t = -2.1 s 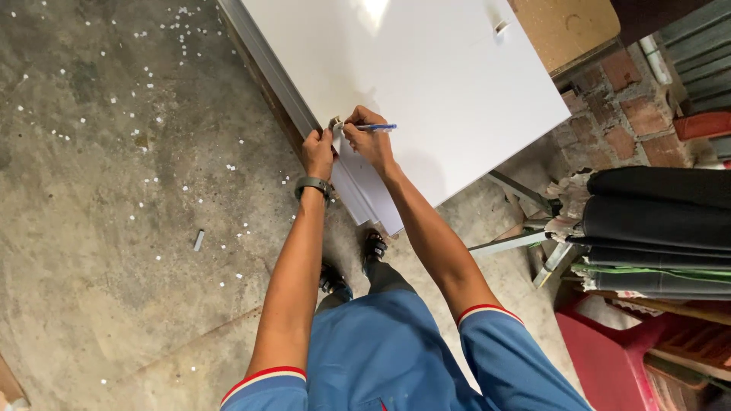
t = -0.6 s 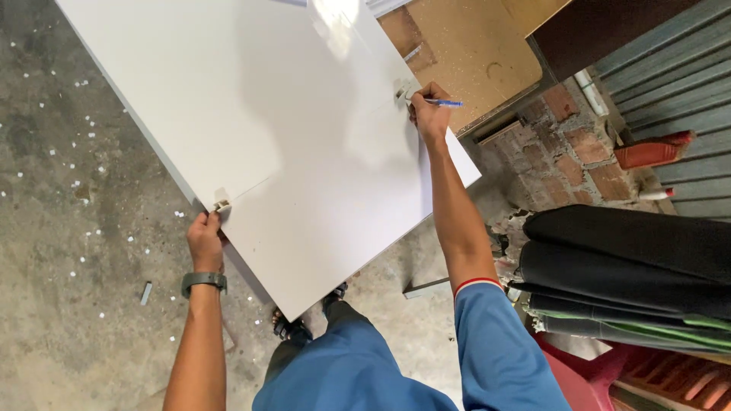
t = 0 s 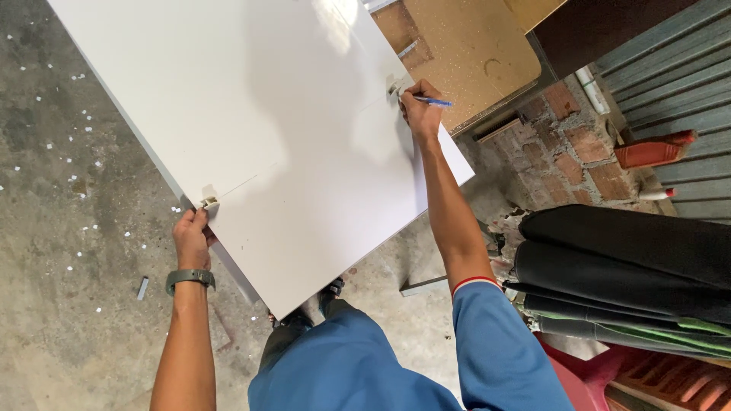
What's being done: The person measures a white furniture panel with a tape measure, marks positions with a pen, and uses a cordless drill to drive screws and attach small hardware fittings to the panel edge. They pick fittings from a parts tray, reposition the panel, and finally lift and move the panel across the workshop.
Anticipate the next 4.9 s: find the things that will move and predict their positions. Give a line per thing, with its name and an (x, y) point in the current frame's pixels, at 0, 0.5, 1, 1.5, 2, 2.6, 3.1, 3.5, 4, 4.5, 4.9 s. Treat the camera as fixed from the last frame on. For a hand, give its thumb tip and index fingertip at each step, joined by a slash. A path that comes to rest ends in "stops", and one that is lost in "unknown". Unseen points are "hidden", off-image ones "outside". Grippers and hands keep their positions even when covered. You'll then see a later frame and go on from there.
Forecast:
blue ballpoint pen: (431, 100) (429, 101) (457, 108) (276, 146) (264, 4) outside outside outside outside outside outside
left hand: (201, 208)/(211, 204) (203, 207)/(214, 202) (212, 206)/(220, 210) (250, 212)/(250, 213) (124, 105)/(131, 102) outside outside outside outside outside outside
right hand: (404, 93)/(407, 97) (403, 95)/(406, 98) (416, 88)/(416, 93) (252, 122)/(252, 115) outside outside outside outside outside outside outside

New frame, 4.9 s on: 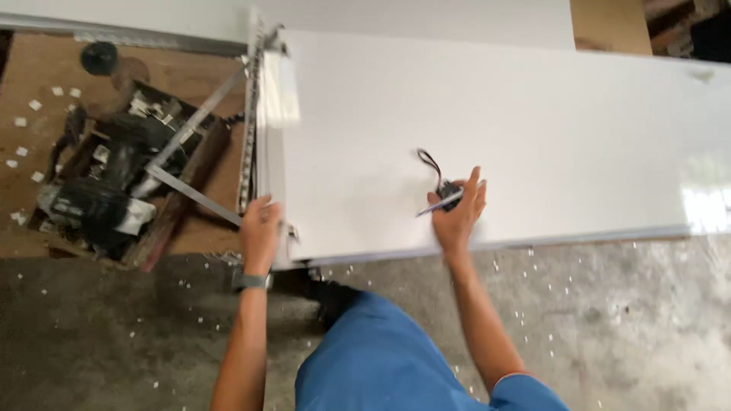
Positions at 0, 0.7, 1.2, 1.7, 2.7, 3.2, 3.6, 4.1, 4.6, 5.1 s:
large white furniture panel: (508, 154) (508, 154) (508, 154) (508, 154) (464, 173) (468, 175) (471, 180) (448, 177) (446, 170) (443, 151)
blue ballpoint pen: (441, 203) (227, 181) (218, 190) (510, 280) (586, 275) (592, 282) (595, 287) (608, 270) (619, 254) (558, 228)
black and teal tape measure: (450, 194) hidden hidden hidden hidden hidden hidden hidden (161, 194) (161, 194)
left hand: (278, 204)/(269, 194) (300, 227)/(289, 219) (290, 223)/(290, 216) (241, 79)/(226, 53) (323, 58)/(307, 80) (319, 60)/(304, 86) (322, 63)/(309, 89) (320, 107)/(308, 80) (199, 228)/(168, 236) (217, 254)/(234, 251)
right hand: (424, 194)/(449, 179) (234, 177)/(222, 146) (222, 194)/(219, 170) (509, 267)/(524, 273) (582, 265)/(583, 272) (596, 265)/(588, 271) (600, 267)/(590, 275) (587, 260)/(580, 275) (615, 234)/(603, 236) (542, 216)/(543, 221)

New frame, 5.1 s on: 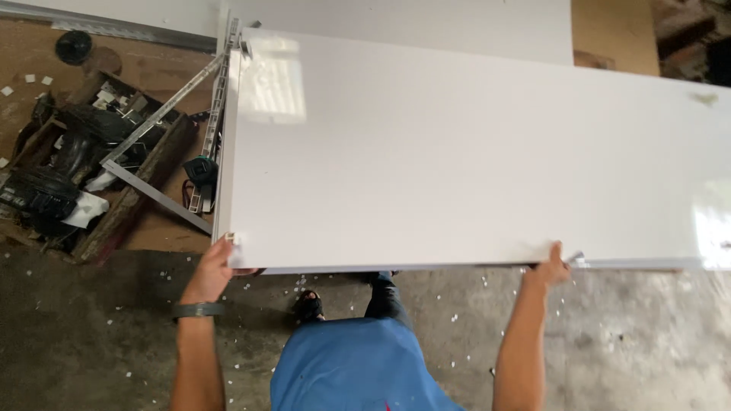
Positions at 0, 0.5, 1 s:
large white furniture panel: (468, 166) (406, 175) (386, 190)
blue ballpoint pen: (573, 258) (510, 257) (485, 247)
left hand: (235, 236)/(250, 235) (209, 223)/(193, 189) (212, 216)/(200, 200)
right hand: (559, 244)/(559, 249) (507, 240)/(511, 253) (486, 235)/(488, 248)

